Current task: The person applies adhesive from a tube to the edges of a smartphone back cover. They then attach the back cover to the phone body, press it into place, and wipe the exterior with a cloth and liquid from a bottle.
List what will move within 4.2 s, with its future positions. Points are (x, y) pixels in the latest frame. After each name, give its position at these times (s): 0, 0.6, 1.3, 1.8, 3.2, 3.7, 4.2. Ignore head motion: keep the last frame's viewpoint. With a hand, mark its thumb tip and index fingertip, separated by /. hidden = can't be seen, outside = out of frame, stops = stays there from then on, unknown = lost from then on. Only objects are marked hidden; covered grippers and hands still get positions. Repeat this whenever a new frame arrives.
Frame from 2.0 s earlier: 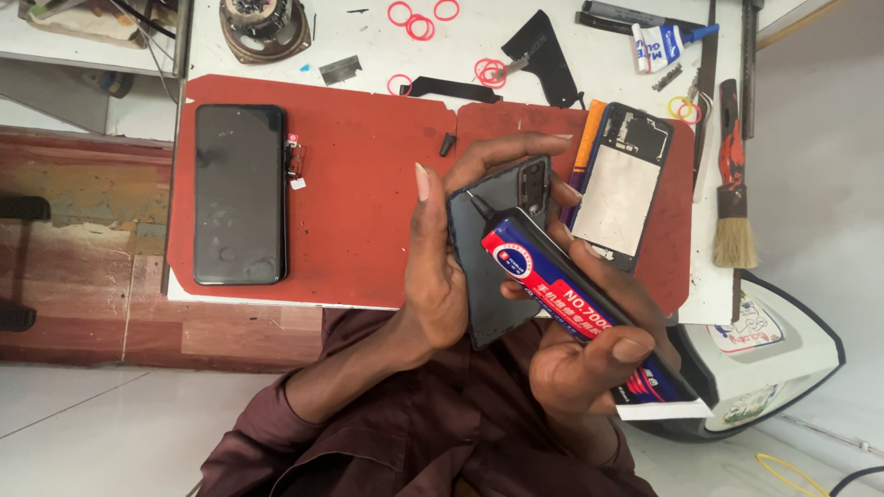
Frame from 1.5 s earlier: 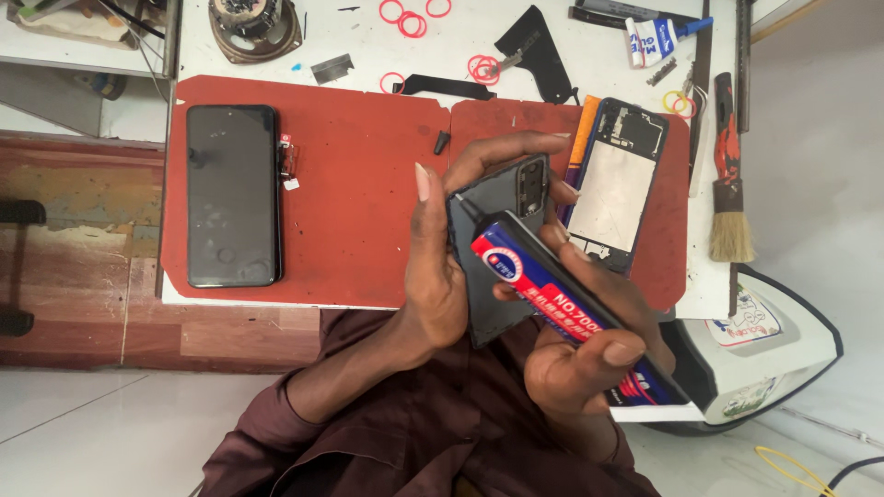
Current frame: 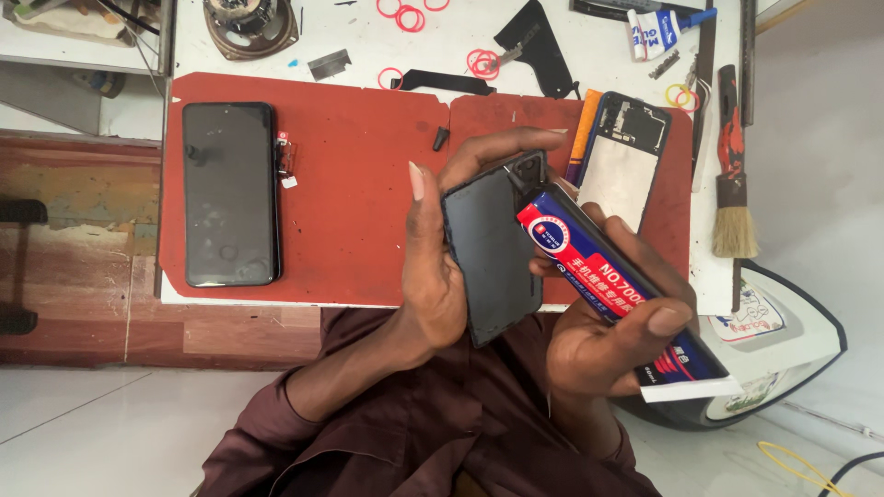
gray-blue phone back cover: (496, 247) (495, 246) (498, 247) (498, 249) (482, 167) (561, 181) (532, 214)
red and blue adhesive tube: (615, 287) (612, 292) (631, 291) (655, 279) (680, 207) (722, 160) (765, 227)
left hand: (402, 175)/(539, 156) (395, 174)/(549, 146) (450, 240)/(428, 176) (447, 240)/(429, 180) (334, 170)/(423, 61) (411, 127)/(516, 66) (497, 154)/(590, 125)
right hand: (674, 311)/(622, 231) (670, 316)/(632, 237) (699, 313)/(656, 237) (717, 301)/(667, 237) (748, 251)/(705, 182) (770, 204)/(690, 159) (843, 271)/(798, 182)

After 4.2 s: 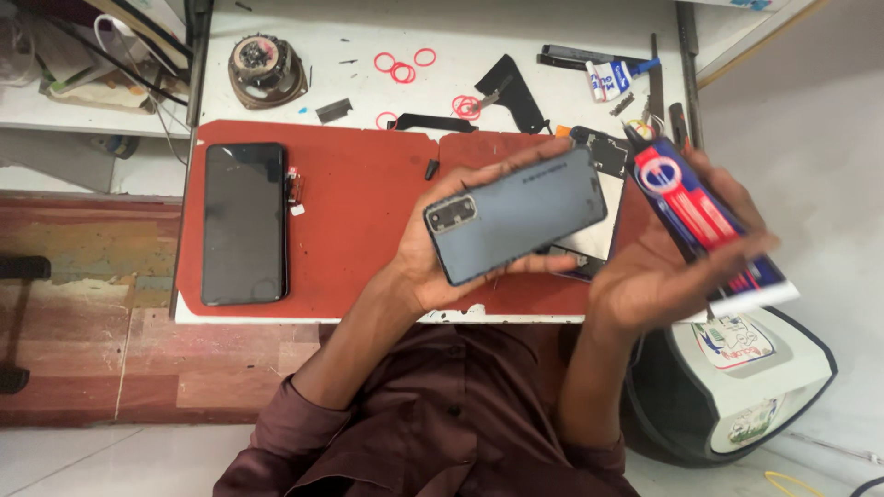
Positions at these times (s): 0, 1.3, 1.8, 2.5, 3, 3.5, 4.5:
gray-blue phone back cover: (515, 215) (517, 238) stops
red and blue adhesive tube: (703, 221) (537, 314) (538, 313) (554, 306) (557, 303) (580, 291) (584, 286)
left hand: (485, 164)/(556, 145) (502, 202)/(560, 177) stops
right hand: (764, 247)/(722, 186) (558, 309)/(535, 270) (565, 309)/(538, 269) (578, 301)/(550, 265) (587, 297)/(555, 263) (606, 286)/(580, 254) (611, 284)/(586, 250)

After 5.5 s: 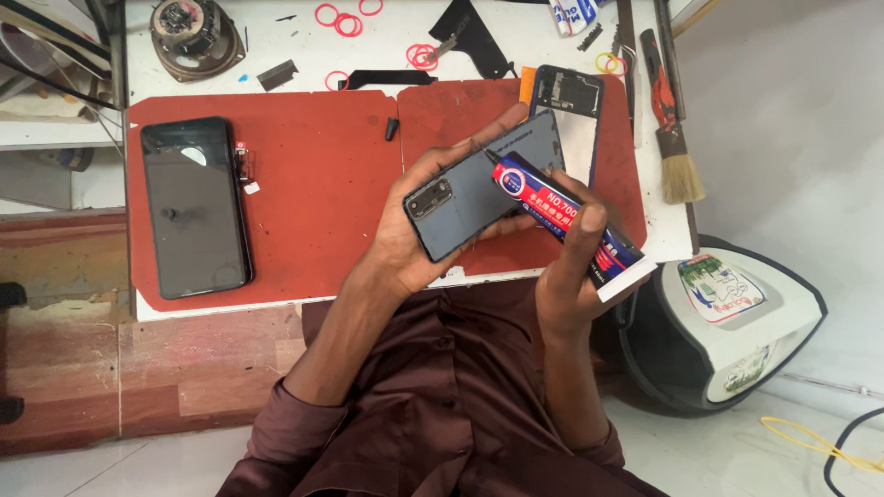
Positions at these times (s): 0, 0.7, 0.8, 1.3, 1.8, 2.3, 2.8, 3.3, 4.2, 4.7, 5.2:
red and blue adhesive tube: (566, 218) (563, 220) (567, 215) (566, 213) (581, 204) (580, 203) (579, 205) (584, 199) (597, 196) (600, 195) (613, 187)
left hand: (456, 140)/(520, 110) (451, 141)/(511, 112) (451, 140)/(513, 111) (447, 139)/(508, 113) (447, 143)/(510, 115) (447, 142)/(509, 117) (448, 142)/(510, 120) (445, 143)/(508, 118) (442, 142)/(501, 130) (447, 144)/(508, 125) (448, 147)/(509, 120)
right hand: (594, 207)/(567, 183) (593, 206)/(566, 183) (598, 201)/(572, 178) (596, 202)/(570, 178) (611, 192)/(583, 174) (611, 191)/(585, 169) (613, 193)/(588, 170) (617, 188)/(591, 166) (628, 179)/(600, 162) (633, 179)/(604, 161) (639, 174)/(611, 156)

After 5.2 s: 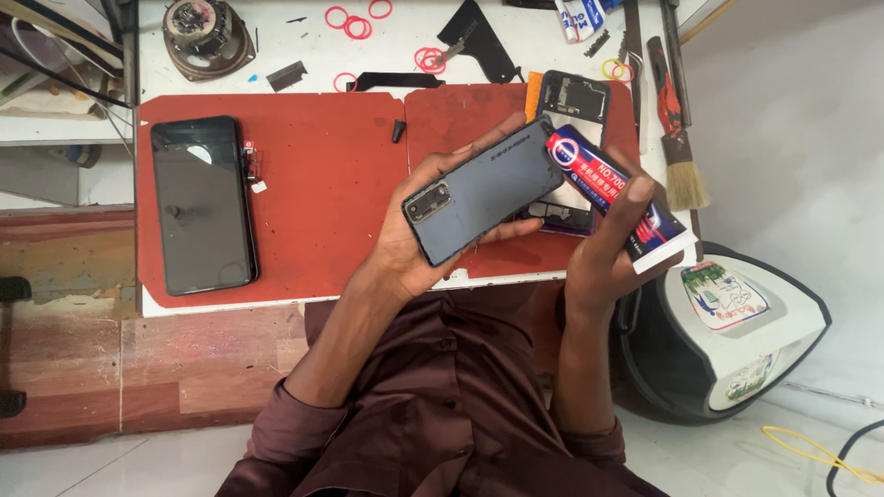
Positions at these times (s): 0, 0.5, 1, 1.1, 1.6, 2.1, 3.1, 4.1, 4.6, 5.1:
gray-blue phone back cover: (483, 189) (484, 190) (481, 189) (478, 186) (473, 222) (499, 212) stops
red and blue adhesive tube: (616, 192) (622, 189) (652, 191) (660, 191) (669, 199) (644, 211) (570, 214) (571, 217) stops
left hand: (454, 150)/(514, 124) (453, 148)/(514, 127) (451, 146)/(516, 122) (436, 135)/(508, 114) (432, 139)/(513, 108) (444, 128)/(533, 105) (454, 138)/(535, 122) (455, 145)/(533, 130) (461, 135)/(540, 127) (458, 139)/(536, 123)
right hand: (642, 179)/(614, 162) (647, 178)/(620, 161) (689, 191)/(667, 160) (709, 191)/(672, 157) (726, 200)/(669, 162) (691, 225)/(669, 163) (598, 215)/(564, 168) (601, 212)/(569, 170) (610, 214)/(576, 172) (605, 216)/(570, 177)

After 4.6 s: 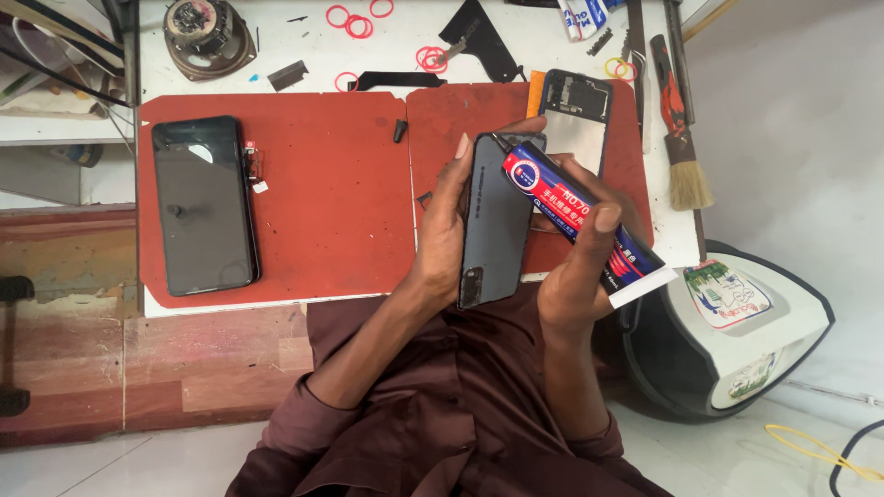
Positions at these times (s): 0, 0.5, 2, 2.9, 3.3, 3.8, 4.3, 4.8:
red and blue adhesive tube: (581, 217) (575, 217) (592, 224) (602, 222) (607, 222) (604, 221) (612, 218) (612, 217)
right hand: (609, 212)/(575, 170) (604, 214)/(569, 175) (619, 212)/(584, 174) (629, 215)/(601, 182) (634, 211)/(605, 178) (633, 215)/(605, 183) (638, 211)/(613, 179) (638, 208)/(611, 177)

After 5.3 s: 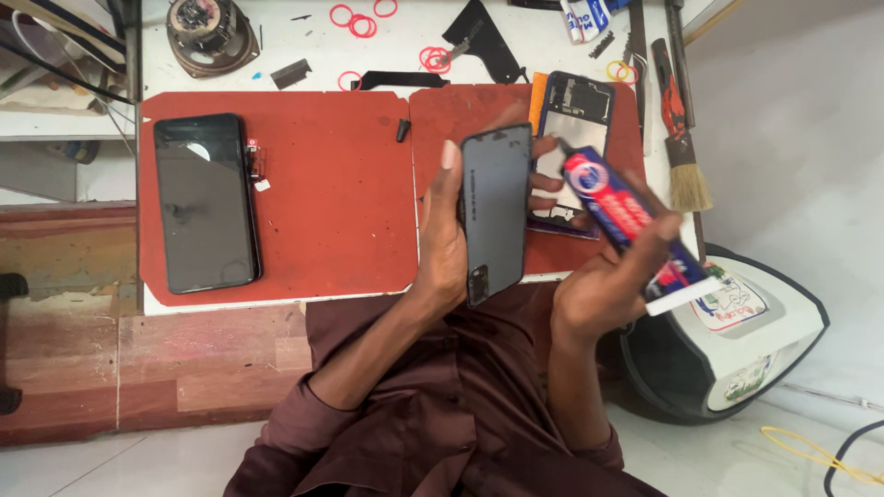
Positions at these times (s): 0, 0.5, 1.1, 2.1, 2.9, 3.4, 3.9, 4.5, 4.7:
gray-blue phone back cover: (496, 211) (533, 215) (547, 218) (493, 187) stops
red and blue adhesive tube: (634, 226) (630, 194) (713, 195) (520, 258) (525, 257) (523, 259) (532, 254) (543, 249) (537, 252)
left hand: (443, 144)/(518, 109) (481, 258)/(446, 141) (436, 148)/(559, 139) (467, 142)/(543, 118) stops
right hand: (677, 227)/(644, 187) (663, 221)/(619, 174) (623, 219)/(774, 218) (531, 250)/(510, 209) (542, 242)/(517, 210) (540, 246)/(516, 213) (551, 241)/(525, 209) (563, 233)/(536, 203) (556, 237)/(529, 210)

